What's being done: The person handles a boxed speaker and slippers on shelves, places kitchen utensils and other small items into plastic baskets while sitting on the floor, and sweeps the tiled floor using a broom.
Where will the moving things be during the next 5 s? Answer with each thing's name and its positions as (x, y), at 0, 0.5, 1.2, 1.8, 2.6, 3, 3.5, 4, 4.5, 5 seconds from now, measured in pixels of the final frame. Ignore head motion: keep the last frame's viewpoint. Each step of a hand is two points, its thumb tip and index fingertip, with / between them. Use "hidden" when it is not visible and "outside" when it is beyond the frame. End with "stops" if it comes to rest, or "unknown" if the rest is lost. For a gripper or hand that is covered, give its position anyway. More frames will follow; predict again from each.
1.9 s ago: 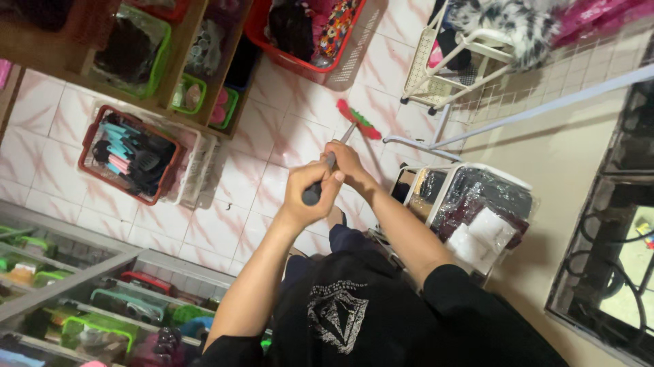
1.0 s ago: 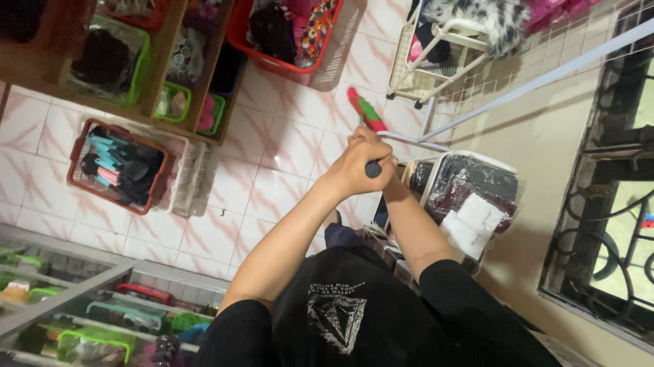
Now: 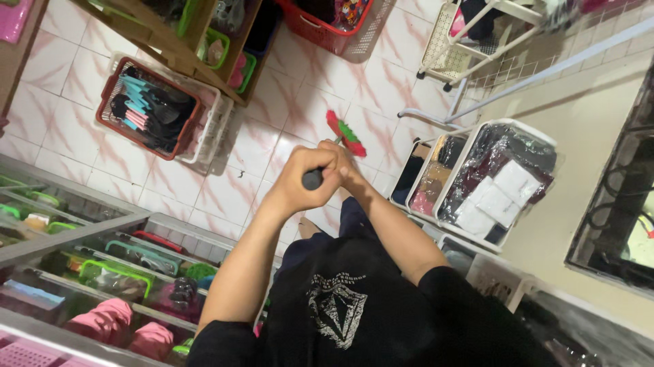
red and green broom with gray handle: (335, 148) (355, 159) (209, 227) (245, 199) (185, 238) (139, 299) (189, 276) (110, 276) outside outside
left hand: (341, 174)/(323, 180) (338, 178)/(323, 187) (184, 258)/(165, 277) (210, 238)/(198, 245) (147, 297)/(140, 312) (91, 361)/outside (70, 302)/(99, 308) outside/(5, 286) outside outside
right hand: (318, 162)/(324, 159) (338, 162)/(343, 158) (206, 229)/(207, 223) (244, 198)/(243, 192) (203, 240)/(204, 231) (169, 266)/(164, 264) (202, 250)/(202, 249) (112, 259)/(103, 249) (2, 209)/outside outside

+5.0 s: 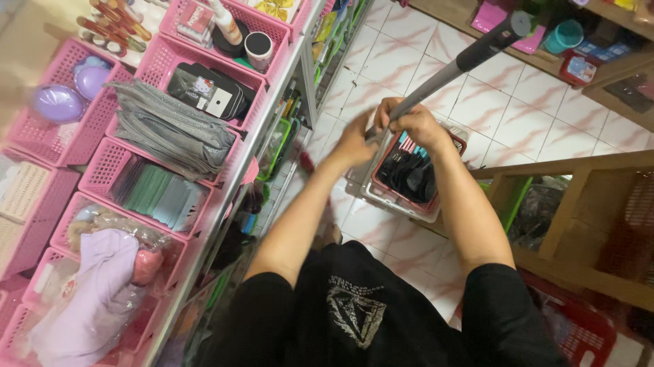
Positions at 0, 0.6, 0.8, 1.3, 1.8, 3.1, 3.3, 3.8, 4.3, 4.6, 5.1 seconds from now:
red and green broom with gray handle: (382, 127) (387, 111) (410, 78) (445, 11) outside outside outside outside outside outside outside
left hand: (379, 136)/(378, 111) (381, 125)/(373, 124) (399, 93)/(394, 90) (436, 31)/(429, 29) (469, 5)/(466, 4) outside outside outside outside outside outside
right hand: (392, 127)/(388, 125) (420, 58)/(427, 64) (447, 32)/(454, 41) outside outside outside outside outside outside outside outside

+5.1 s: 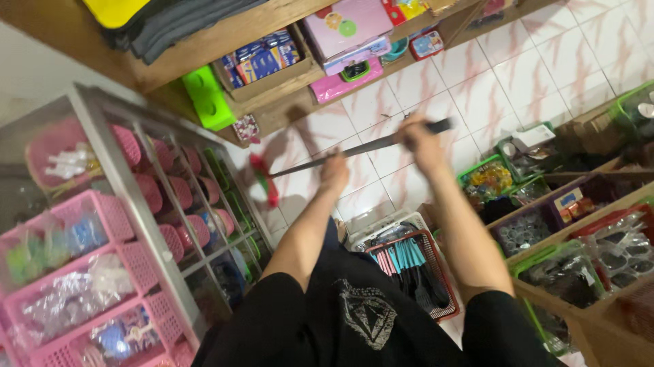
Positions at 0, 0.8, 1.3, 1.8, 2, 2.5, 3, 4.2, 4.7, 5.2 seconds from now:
red and green broom with gray handle: (349, 152) (440, 74) (437, 85) (506, 58) (556, 56) (493, 100) (537, 36) outside outside outside
left hand: (344, 158)/(340, 149) (436, 96)/(437, 89) (431, 108)/(425, 105) (491, 87)/(498, 76) (543, 74)/(555, 58) (592, 50)/(584, 50) outside outside outside outside
right hand: (406, 129)/(403, 134) (481, 53)/(480, 68) (495, 43)/(494, 54) (543, 20)/(548, 37) (609, 29)/(625, 26) (459, 115)/(466, 118) (501, 59)/(496, 61) (534, 16)/(541, 17) (504, 10)/(500, 16) outside

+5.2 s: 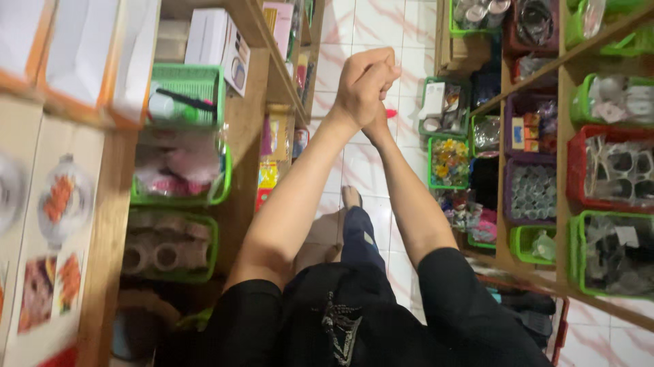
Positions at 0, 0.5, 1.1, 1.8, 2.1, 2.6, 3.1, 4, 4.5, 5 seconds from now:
red and green broom with gray handle: (380, 107) (393, 66) outside outside outside outside outside outside outside outside
left hand: (395, 66)/(380, 85) outside outside outside outside outside outside outside outside outside
right hand: (352, 101)/(359, 85) (379, 84)/(381, 91) (371, 13)/(373, 9) outside (376, 13)/(384, 29) outside outside outside outside outside

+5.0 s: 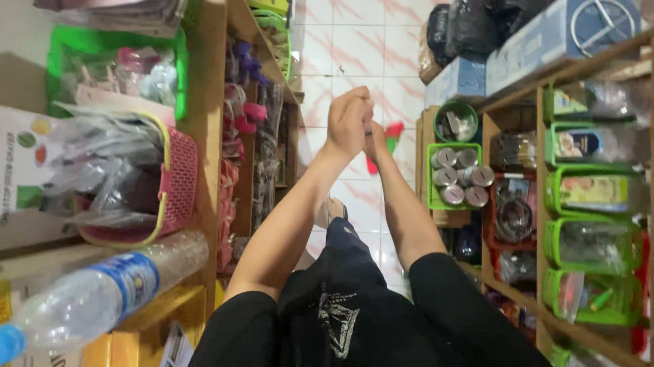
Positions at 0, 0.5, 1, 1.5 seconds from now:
red and green broom with gray handle: (374, 138) (348, 96) (354, 42) (346, 87)
left hand: (367, 101)/(362, 115) outside/(367, 18) outside outside/(361, 3)
right hand: (356, 127)/(357, 129) (339, 107)/(340, 114) (333, 58)/(333, 47) (339, 66)/(336, 58)

